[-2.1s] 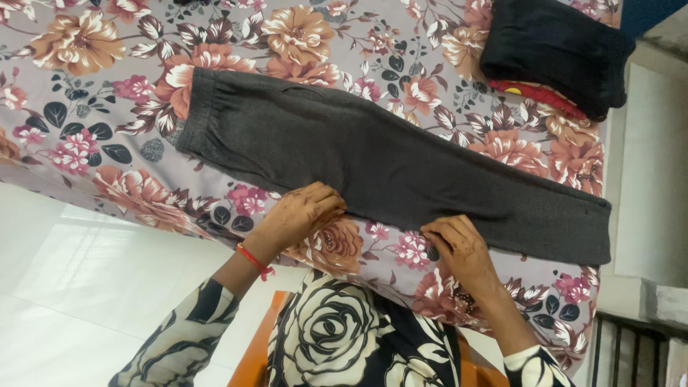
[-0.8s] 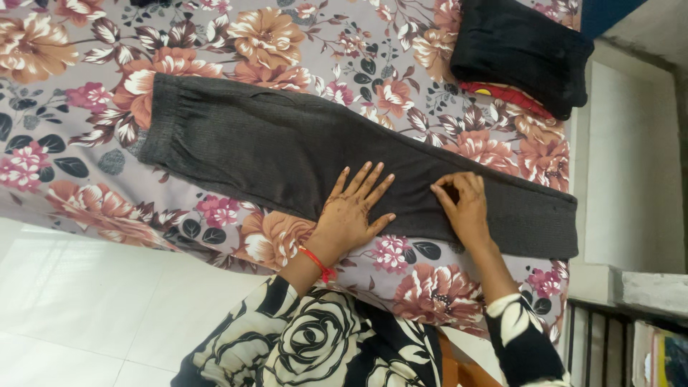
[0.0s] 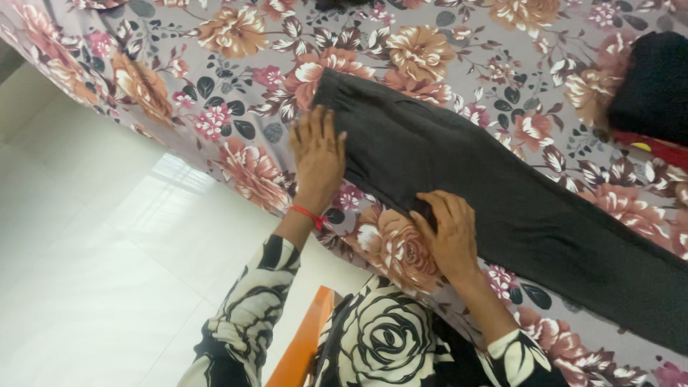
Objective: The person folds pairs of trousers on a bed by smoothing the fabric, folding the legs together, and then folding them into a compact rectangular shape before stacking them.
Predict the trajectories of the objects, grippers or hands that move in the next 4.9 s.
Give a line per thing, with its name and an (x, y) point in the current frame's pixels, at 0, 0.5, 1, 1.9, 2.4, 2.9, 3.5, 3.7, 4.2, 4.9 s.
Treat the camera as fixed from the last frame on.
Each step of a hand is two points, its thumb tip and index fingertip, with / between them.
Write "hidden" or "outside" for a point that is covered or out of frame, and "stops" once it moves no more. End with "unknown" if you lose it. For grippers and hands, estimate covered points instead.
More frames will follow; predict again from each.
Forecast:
dark grey trousers: (489, 196) (470, 192) (477, 195) (476, 198) (476, 198) (476, 198) (476, 198) (476, 198) (474, 203) (456, 197)
left hand: (343, 133)/(328, 111) (306, 115)/(294, 96) (320, 118)/(300, 114) (434, 163)/(434, 126) (451, 188)/(453, 154) (548, 254)/(561, 218) (621, 295)/(640, 261) (615, 295)/(633, 264) (616, 295)/(633, 263) (590, 217)/(603, 225)
right hand: (415, 215)/(423, 196) (355, 182)/(355, 174) (346, 185)/(347, 176) (412, 204)/(431, 175) (624, 277)/(672, 272) (608, 282)/(651, 269) outside outside outside (595, 296)/(630, 282)

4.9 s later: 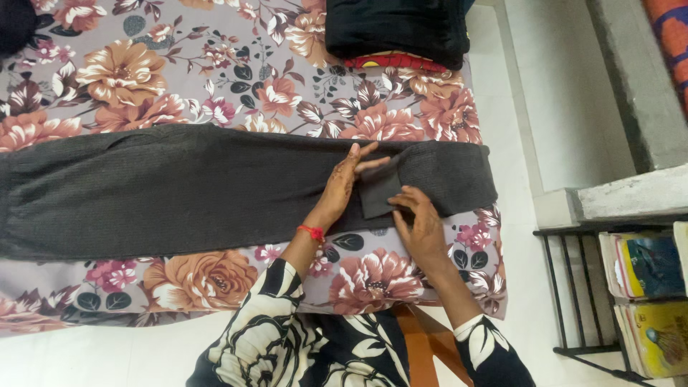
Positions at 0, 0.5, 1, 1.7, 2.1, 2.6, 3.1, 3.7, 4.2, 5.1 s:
dark grey trousers: (245, 191) (243, 191) (250, 191) (242, 189) (198, 190) (208, 182) (201, 187) (188, 186) (167, 187) (146, 185)
left hand: (355, 150)/(377, 147) (379, 171)/(370, 146) (402, 200)/(402, 167) (367, 158)/(383, 153) (359, 162)/(349, 140) (321, 158)/(303, 137) (299, 165)/(284, 144) (294, 160)/(277, 138) (282, 178)/(288, 164) (146, 179)/(146, 161)
right hand: (398, 211)/(409, 186) (395, 209)/(394, 195) (508, 185)/(496, 190) (447, 184)/(477, 174) (370, 206)/(368, 196) (330, 207)/(327, 197) (315, 212)/(309, 203) (397, 193)/(422, 179) (352, 161)/(376, 142) (209, 193)/(212, 171)

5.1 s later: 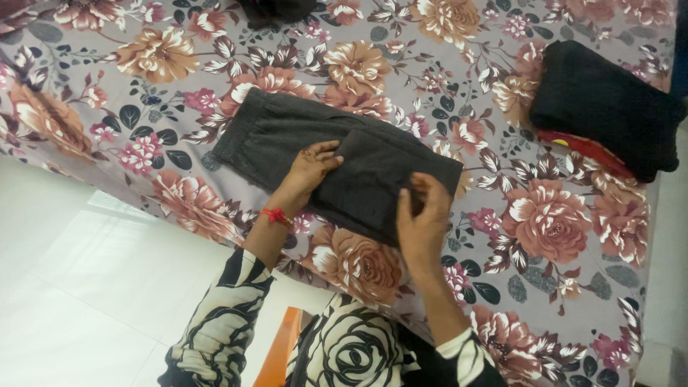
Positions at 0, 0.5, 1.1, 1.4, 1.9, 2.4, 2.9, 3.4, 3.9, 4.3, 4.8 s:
dark grey trousers: (349, 163) (351, 165) (392, 169) (411, 182) (399, 183) (397, 176) (397, 176) (397, 176) (397, 176) (396, 178) (417, 185)
left hand: (342, 157)/(341, 143) (351, 158)/(346, 144) (490, 191)/(484, 156) (470, 202)/(479, 187) (455, 221)/(464, 192) (481, 255)/(495, 218) (481, 245)/(510, 225) (479, 251)/(515, 234) (498, 259)/(515, 232) (513, 261)/(523, 225) (516, 239)/(509, 211)
right hand: (404, 192)/(419, 176) (428, 209)/(456, 197) (483, 211)/(517, 192) (574, 253)/(581, 244) (483, 255)/(495, 228) (500, 257)/(521, 229) (514, 272)/(538, 244) (568, 295)/(578, 259) (583, 259)/(588, 249) (579, 235)/(580, 243) (574, 245)/(604, 236)

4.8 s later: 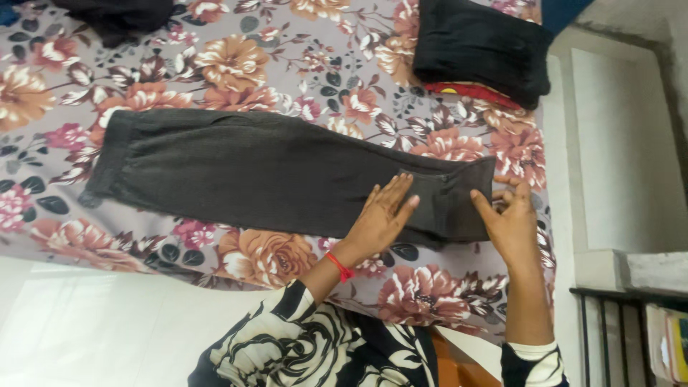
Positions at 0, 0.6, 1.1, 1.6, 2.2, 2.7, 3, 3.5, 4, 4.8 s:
dark grey trousers: (296, 177) (258, 174) (247, 178) (233, 176) (237, 169) (238, 177) (238, 177) (238, 177) (252, 183) (308, 183)
left hand: (415, 204)/(410, 179) (272, 164)/(285, 151) (292, 172)/(278, 147) (385, 164)/(380, 149) (376, 150)/(372, 130) (325, 191)/(322, 154) (314, 183)/(313, 149) (197, 148)/(172, 119) (148, 145)/(111, 132) (367, 163)/(357, 129)
right hand: (472, 196)/(496, 181) (279, 187)/(292, 155) (397, 199)/(406, 188) (368, 246)/(377, 234) (378, 238)/(379, 230) (344, 212)/(372, 175) (312, 202)/(332, 163) (288, 205)/(299, 170) (282, 207)/(286, 179) (369, 194)/(369, 178)

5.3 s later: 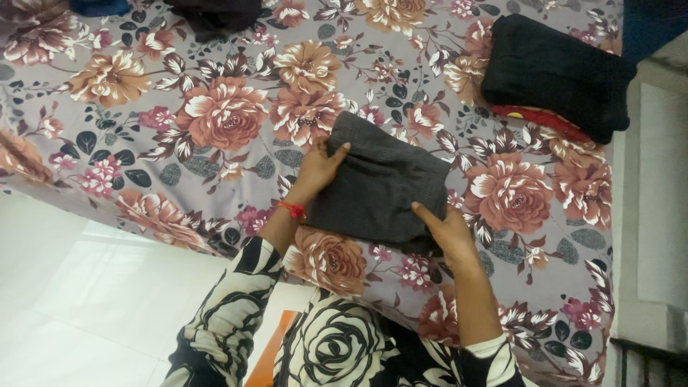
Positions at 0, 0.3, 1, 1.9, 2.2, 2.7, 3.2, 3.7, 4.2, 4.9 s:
dark grey trousers: (376, 185) (411, 190) (439, 203) (435, 210) (432, 209) (437, 209) (440, 204) (500, 153) (459, 183) (460, 189)
left hand: (346, 145)/(330, 138) (357, 156)/(341, 149) (379, 200)/(375, 171) (385, 175)/(374, 164) (382, 167)/(371, 164) (454, 157)/(435, 140) (461, 151)/(446, 138) (437, 185)/(461, 148) (411, 234)/(417, 210) (418, 133)/(422, 113)
right hand: (418, 208)/(431, 205) (460, 198)/(463, 185) (417, 273)/(427, 286) (427, 281)/(433, 294) (429, 280)/(435, 286) (493, 217)/(519, 217) (508, 200)/(512, 192) (547, 215)/(538, 191) (476, 252)/(488, 235) (429, 141)/(446, 134)

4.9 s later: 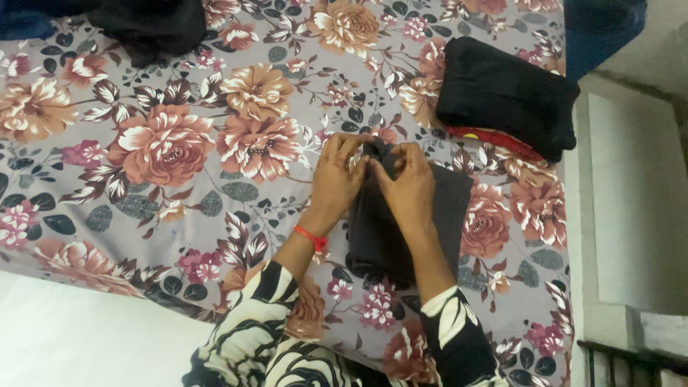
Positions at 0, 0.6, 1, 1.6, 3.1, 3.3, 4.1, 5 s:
dark grey trousers: (409, 220) (398, 215) (392, 207) (390, 207) (394, 207) (397, 210) (398, 213) (405, 205)
left hand: (365, 161)/(368, 141) (364, 154)/(360, 142) (364, 151)/(357, 137) (358, 147)/(358, 135) (377, 170)/(378, 159) (371, 183)/(376, 171) (362, 155)/(359, 144) (364, 252)/(362, 238)
right hand: (379, 167)/(396, 159) (395, 167)/(400, 153) (377, 169)/(391, 150) (386, 169)/(396, 150) (391, 148)/(394, 132) (381, 152)/(380, 136) (418, 128)/(417, 122) (420, 275)/(421, 260)

